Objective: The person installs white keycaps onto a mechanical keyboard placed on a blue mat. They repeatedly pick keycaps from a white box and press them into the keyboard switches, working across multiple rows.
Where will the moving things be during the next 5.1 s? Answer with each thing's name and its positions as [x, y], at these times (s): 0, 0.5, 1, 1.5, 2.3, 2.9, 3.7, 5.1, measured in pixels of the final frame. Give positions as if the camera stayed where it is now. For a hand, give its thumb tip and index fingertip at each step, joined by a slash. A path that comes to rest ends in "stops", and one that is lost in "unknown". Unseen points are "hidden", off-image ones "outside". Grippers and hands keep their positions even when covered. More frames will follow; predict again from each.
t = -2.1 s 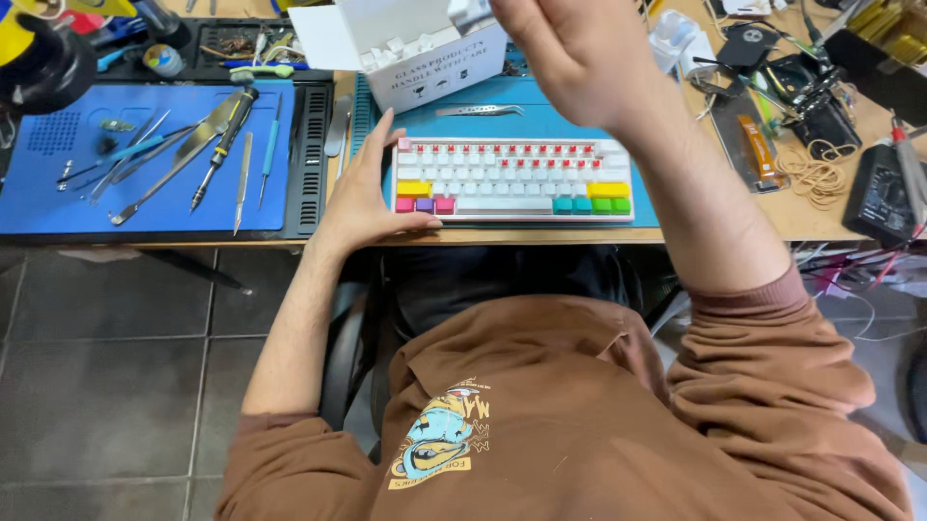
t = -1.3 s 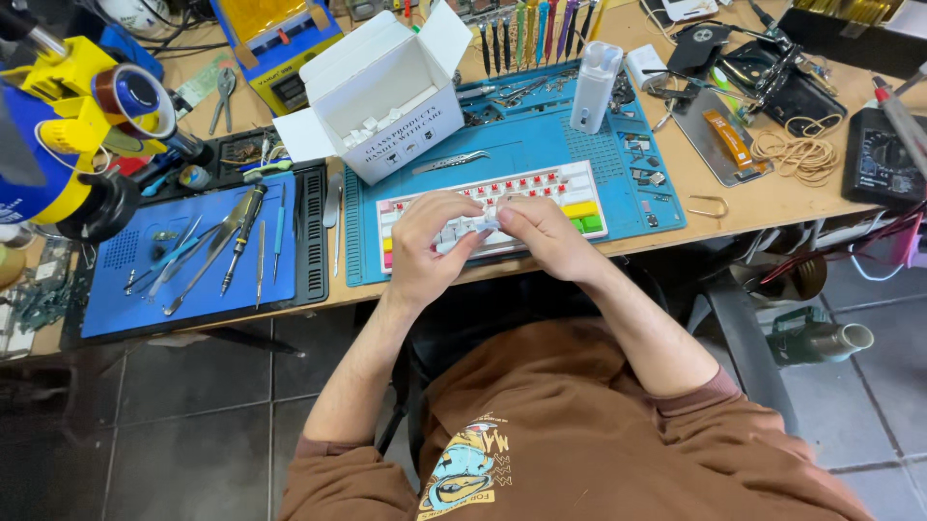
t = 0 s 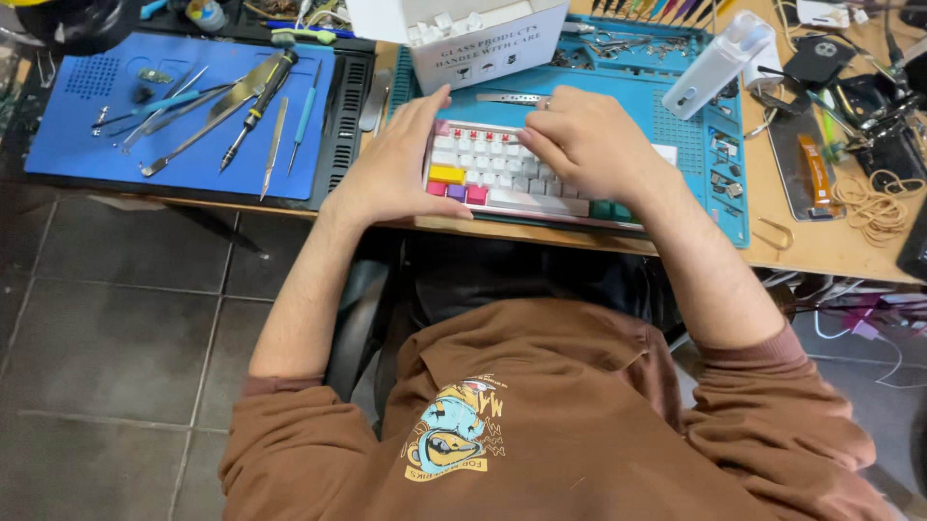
light blue keycap puller: hidden hidden hidden hidden hidden hidden [514, 160] [660, 168]
left hand: [469, 216]/[449, 90] [464, 224]/[431, 108] [467, 223]/[437, 120] [467, 222]/[437, 112] [467, 222]/[439, 116] [464, 220]/[439, 120] [524, 170]/[516, 150] [563, 162]/[565, 123]
right hand: [522, 134]/[554, 151] [439, 129]/[470, 127] [439, 131]/[472, 125] [425, 134]/[474, 125] [434, 136]/[475, 131] [425, 130]/[469, 124] [529, 150]/[517, 184] [680, 152]/[709, 181]

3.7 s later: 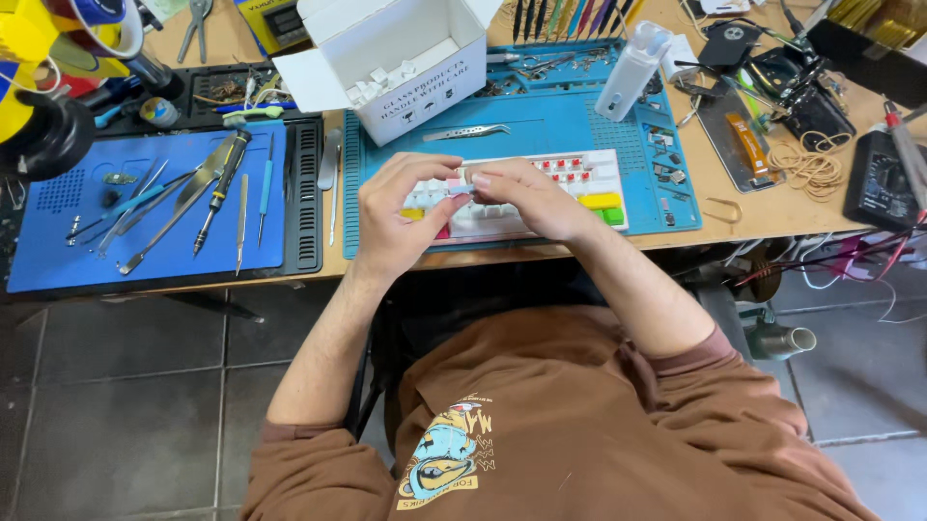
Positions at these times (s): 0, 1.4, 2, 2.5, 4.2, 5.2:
light blue keycap puller: [463, 188] [603, 167] hidden hidden hidden [557, 171]
left hand: [472, 197]/[460, 180] [510, 181]/[505, 145] [535, 239]/[511, 160] [538, 235]/[511, 157] [531, 229]/[509, 147] [412, 85]/[400, 75]
right hand: [475, 177]/[472, 209] [618, 150]/[650, 172] [586, 148]/[611, 179] [579, 143]/[605, 165] unknown

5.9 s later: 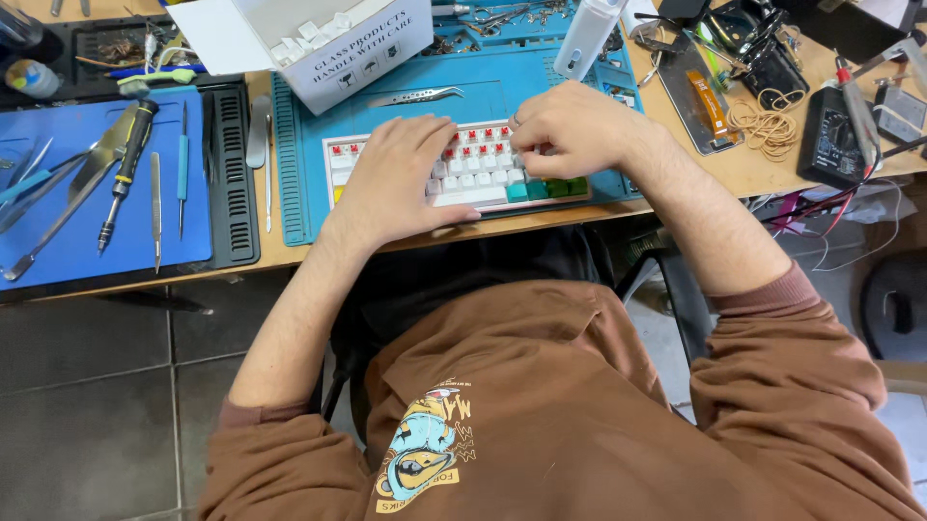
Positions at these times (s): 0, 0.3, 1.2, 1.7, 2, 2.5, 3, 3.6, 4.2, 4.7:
light blue keycap puller: hidden hidden [503, 134] hidden hidden hidden hidden [538, 95] [475, 151] hidden
white keycap: hidden hidden hidden hidden hidden hidden hidden [524, 100] [461, 142] hidden
left hand: [477, 217]/[454, 128] [492, 215]/[466, 133] [499, 147]/[506, 129] [320, 8]/outside [453, 160]/[434, 75] [485, 217]/[469, 125] [482, 216]/[467, 126] [487, 179]/[472, 117] [463, 145]/[461, 136] [333, 24]/outside
right hand: [528, 156]/[554, 151] [524, 160]/[547, 156] [509, 123]/[530, 159] [506, 142]/[544, 153] [507, 157]/[540, 153] [505, 156]/[529, 153] [503, 163]/[526, 163] [543, 75]/[578, 107] [493, 152]/[507, 186] [505, 155]/[533, 155]

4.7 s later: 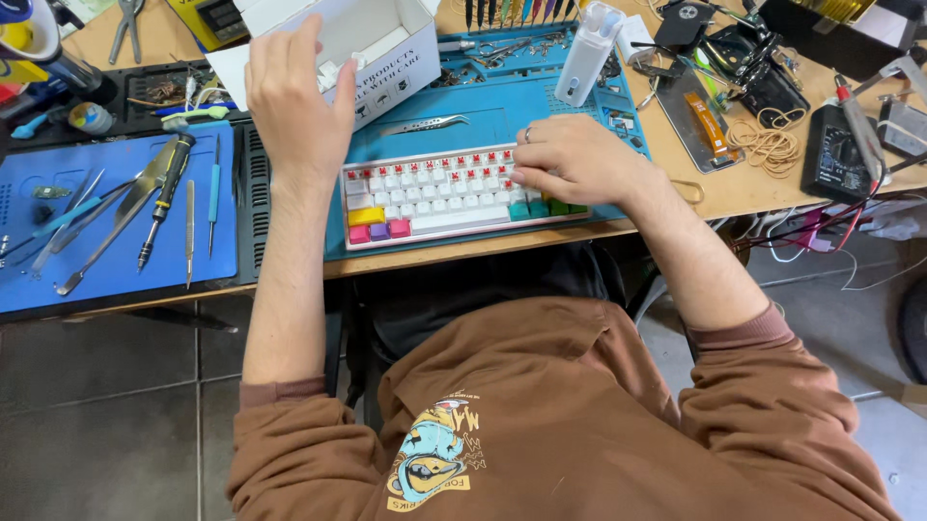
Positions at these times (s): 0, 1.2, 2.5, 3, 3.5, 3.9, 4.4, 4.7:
light blue keycap puller: hidden hidden hidden hidden [507, 147] [491, 183] stops
white keycap: hidden hidden hidden hidden [494, 142] [480, 180] [487, 179] [480, 176]
left hand: [352, 61]/[326, 25] [483, 240]/[465, 154] [484, 243]/[464, 152] [480, 240]/[463, 150] [487, 183]/[476, 135] [481, 182]/[481, 168] [490, 184]/[487, 170] [478, 179]/[479, 164]
right hand: [511, 174]/[539, 174] [491, 177]/[521, 172] [498, 183]/[524, 179] [486, 180]/[514, 179] [520, 137]/[543, 160] [496, 177]/[519, 199] [502, 184]/[530, 204] [501, 185]/[526, 208]

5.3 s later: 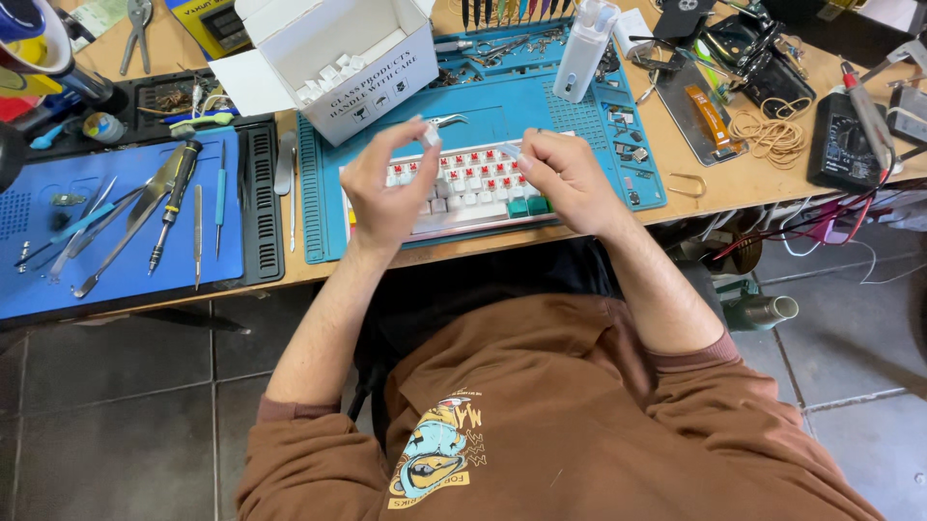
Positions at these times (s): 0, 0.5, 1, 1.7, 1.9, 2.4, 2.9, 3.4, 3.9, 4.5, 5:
light blue keycap puller: [511, 152] [524, 144] hidden hidden hidden hidden [479, 156] [468, 178] [466, 179] hidden hidden
white keycap: hidden hidden hidden hidden hidden hidden [470, 165] [460, 183] [454, 176] hidden hidden
left hand: [433, 138]/[425, 126] [345, 53]/[319, 26] [470, 235]/[436, 150] [471, 233]/[440, 153] [470, 235]/[440, 155] [465, 238]/[440, 155] [473, 187]/[465, 150] [466, 187]/[463, 177] [457, 179]/[451, 168] [329, 56]/[310, 21] [454, 243]/[429, 152]
right hand: [520, 153]/[538, 183] [522, 136]/[540, 163] [489, 162]/[509, 157] [478, 173]/[495, 166] [468, 190]/[486, 175] [473, 177]/[490, 166] [487, 137]/[508, 163] [477, 159]/[496, 184] [480, 162]/[498, 189] [487, 169]/[507, 179] [465, 177]/[483, 172]

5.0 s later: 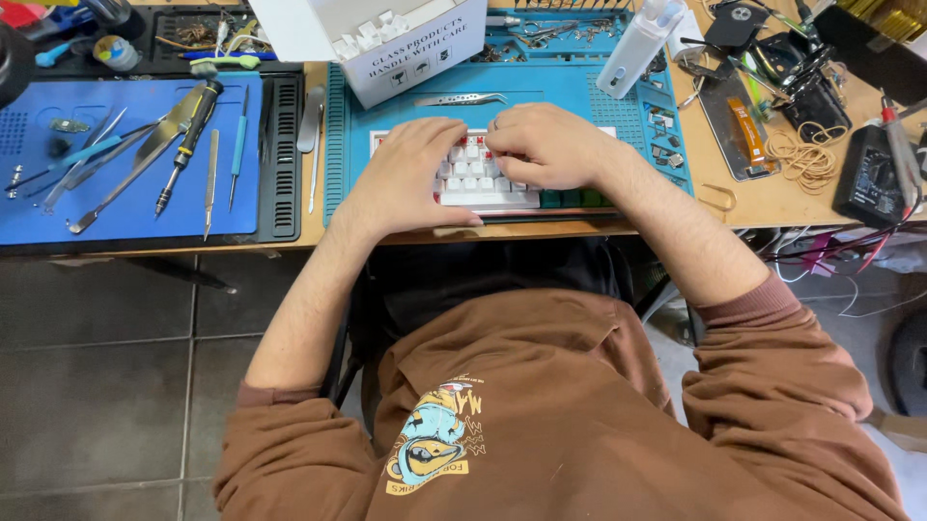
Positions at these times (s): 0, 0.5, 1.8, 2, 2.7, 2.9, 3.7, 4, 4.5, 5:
light blue keycap puller: hidden hidden [545, 118] [530, 140] hidden hidden hidden [483, 114] [495, 149] [491, 157]
left hand: [482, 229]/[468, 133] [483, 225]/[470, 136] [435, 61]/[428, 47] [395, 24]/outside [469, 229]/[455, 136] [469, 230]/[456, 136] [467, 227]/[455, 136] [467, 232]/[453, 134] [489, 165]/[486, 142] [479, 160]/[476, 150]
right hand: [502, 163]/[520, 160] [483, 176]/[503, 167] [567, 109]/[562, 141] [541, 129]/[554, 159] [476, 167]/[495, 161] [477, 163]/[499, 158] [469, 177]/[492, 170] [495, 122]/[525, 119] [511, 132]/[515, 160] [513, 147]/[503, 178]

